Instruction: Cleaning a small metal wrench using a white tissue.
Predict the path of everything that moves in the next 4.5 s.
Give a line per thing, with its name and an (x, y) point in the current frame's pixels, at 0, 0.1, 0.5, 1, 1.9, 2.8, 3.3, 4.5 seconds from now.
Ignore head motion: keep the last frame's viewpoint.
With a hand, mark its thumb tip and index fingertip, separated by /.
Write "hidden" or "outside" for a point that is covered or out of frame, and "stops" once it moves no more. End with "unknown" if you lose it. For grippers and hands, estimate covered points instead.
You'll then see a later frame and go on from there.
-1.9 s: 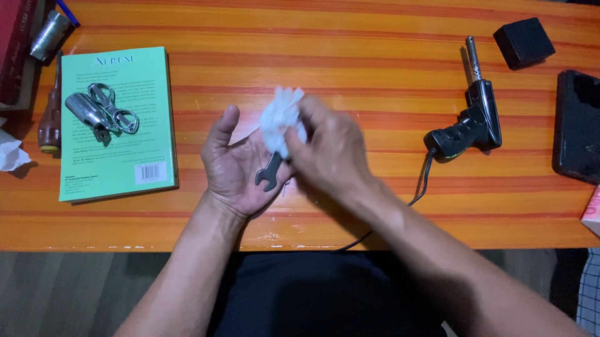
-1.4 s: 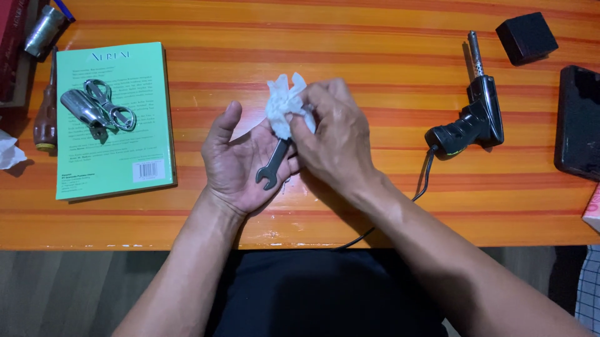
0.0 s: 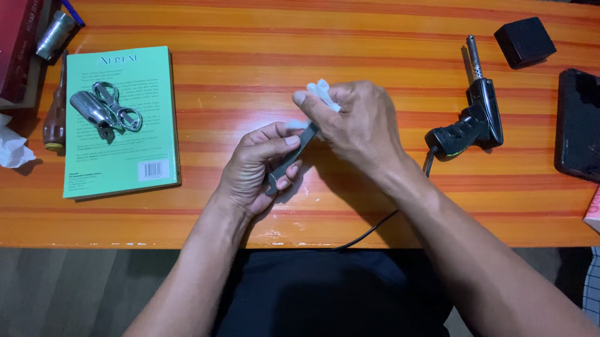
small double-ended metal wrench: (297, 148) (297, 145) (289, 143) (286, 138) (287, 135) (279, 135) (283, 133) (285, 130)
small crumpled white tissue: (319, 98) (320, 92) (301, 100) (284, 123) (294, 124) (277, 124) (267, 157) (277, 133)
left hand: (291, 141)/(301, 134) (291, 140)/(298, 135) (281, 129)/(302, 113) (244, 109)/(291, 114) (244, 107)/(285, 114) (238, 109)/(275, 106) (247, 99)/(290, 98) (243, 94)/(299, 93)
right hand: (302, 97)/(328, 126) (307, 87)/(330, 127) (309, 108)/(295, 90) (290, 136)/(278, 121) (307, 112)/(294, 101) (283, 147)/(272, 118) (280, 171)/(259, 152) (281, 148)/(283, 131)

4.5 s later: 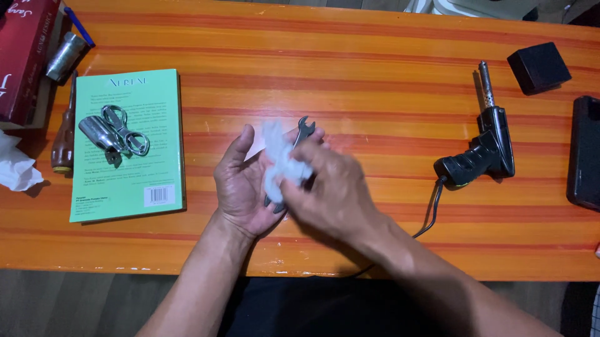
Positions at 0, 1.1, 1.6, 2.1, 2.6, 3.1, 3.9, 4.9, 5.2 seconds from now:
small double-ended metal wrench: (290, 162) (290, 162) (287, 169) (288, 166) (293, 168) (292, 168) (296, 165) (297, 172) (294, 172)
small crumpled white tissue: (282, 165) (275, 185) (284, 169) (283, 151) (267, 195) (289, 156) (294, 169) (272, 182) (288, 166)
left hand: (248, 126)/(305, 124) (243, 130)/(303, 128) (246, 133)/(296, 131) (249, 130)/(293, 145) (246, 133)/(304, 133) (252, 137)/(307, 137) (258, 123)/(313, 127) (251, 134)/(309, 137) (255, 129)/(308, 132)
right hand: (285, 181)/(288, 163) (284, 187)/(271, 171) (291, 188)/(281, 159) (288, 167)/(282, 138) (270, 214)/(263, 191) (290, 171)/(294, 154) (315, 180)/(292, 161) (291, 200)/(264, 181) (312, 172)/(289, 158)

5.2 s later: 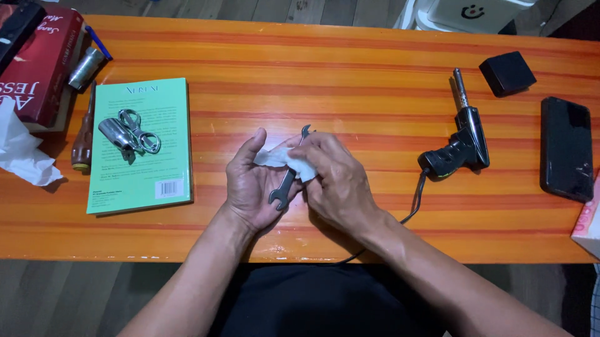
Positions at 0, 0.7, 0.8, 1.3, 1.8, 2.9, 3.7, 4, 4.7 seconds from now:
small crumpled white tissue: (288, 162) (292, 181) (287, 186) (283, 162) (299, 140) (266, 173) (267, 178) (290, 121) (289, 135)
left hand: (259, 129)/(305, 132) (264, 133)/(312, 136) (259, 133)/(310, 136) (252, 117)/(297, 136) (258, 133)/(300, 137) (255, 130)/(306, 131) (252, 131)/(310, 131) (261, 130)/(305, 132) (256, 124)/(304, 130)
right hand: (310, 167)/(289, 154) (301, 181)/(288, 169) (291, 185)/(280, 178) (297, 167)/(276, 159) (310, 157)/(301, 128) (288, 194)/(269, 176) (286, 194)/(277, 188) (308, 135)/(300, 121) (316, 155)/(299, 142)

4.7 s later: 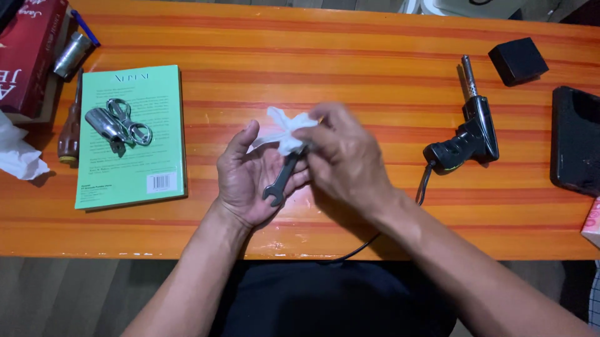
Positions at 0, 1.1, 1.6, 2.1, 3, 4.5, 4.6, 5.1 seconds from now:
small crumpled white tissue: (289, 130) (270, 186) (267, 181) (266, 180) (265, 177) (302, 142) (298, 143) (288, 150)
left hand: (252, 118)/(305, 125) (252, 127)/(316, 130) (249, 126)/(313, 131) (247, 124)/(312, 128) (246, 126)/(308, 121) (271, 129)/(298, 127) (284, 137)/(297, 138) (303, 150)/(300, 134)
right hand: (318, 152)/(299, 138) (286, 206)/(267, 196) (281, 213)/(269, 198) (279, 197)/(275, 181) (279, 196)/(272, 182) (297, 145)/(298, 130) (297, 148)/(293, 131) (302, 165)/(297, 144)

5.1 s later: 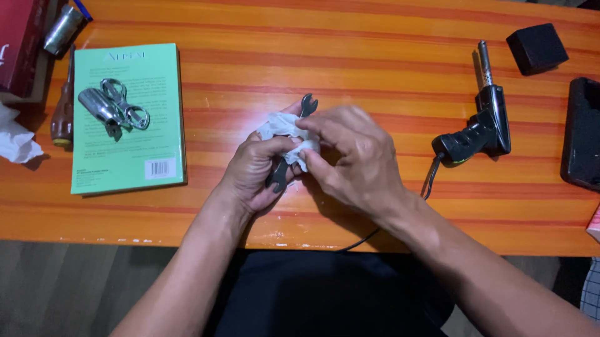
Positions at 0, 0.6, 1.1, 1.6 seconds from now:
small crumpled white tissue: (290, 135) (285, 125) (274, 164) (273, 157)
left hand: (306, 136)/(303, 118) (268, 134)/(284, 132) (259, 118)/(311, 105) (256, 115)/(313, 109)
right hand: (304, 151)/(300, 129) (301, 146)/(294, 121) (288, 183)/(277, 170) (283, 179)/(274, 167)

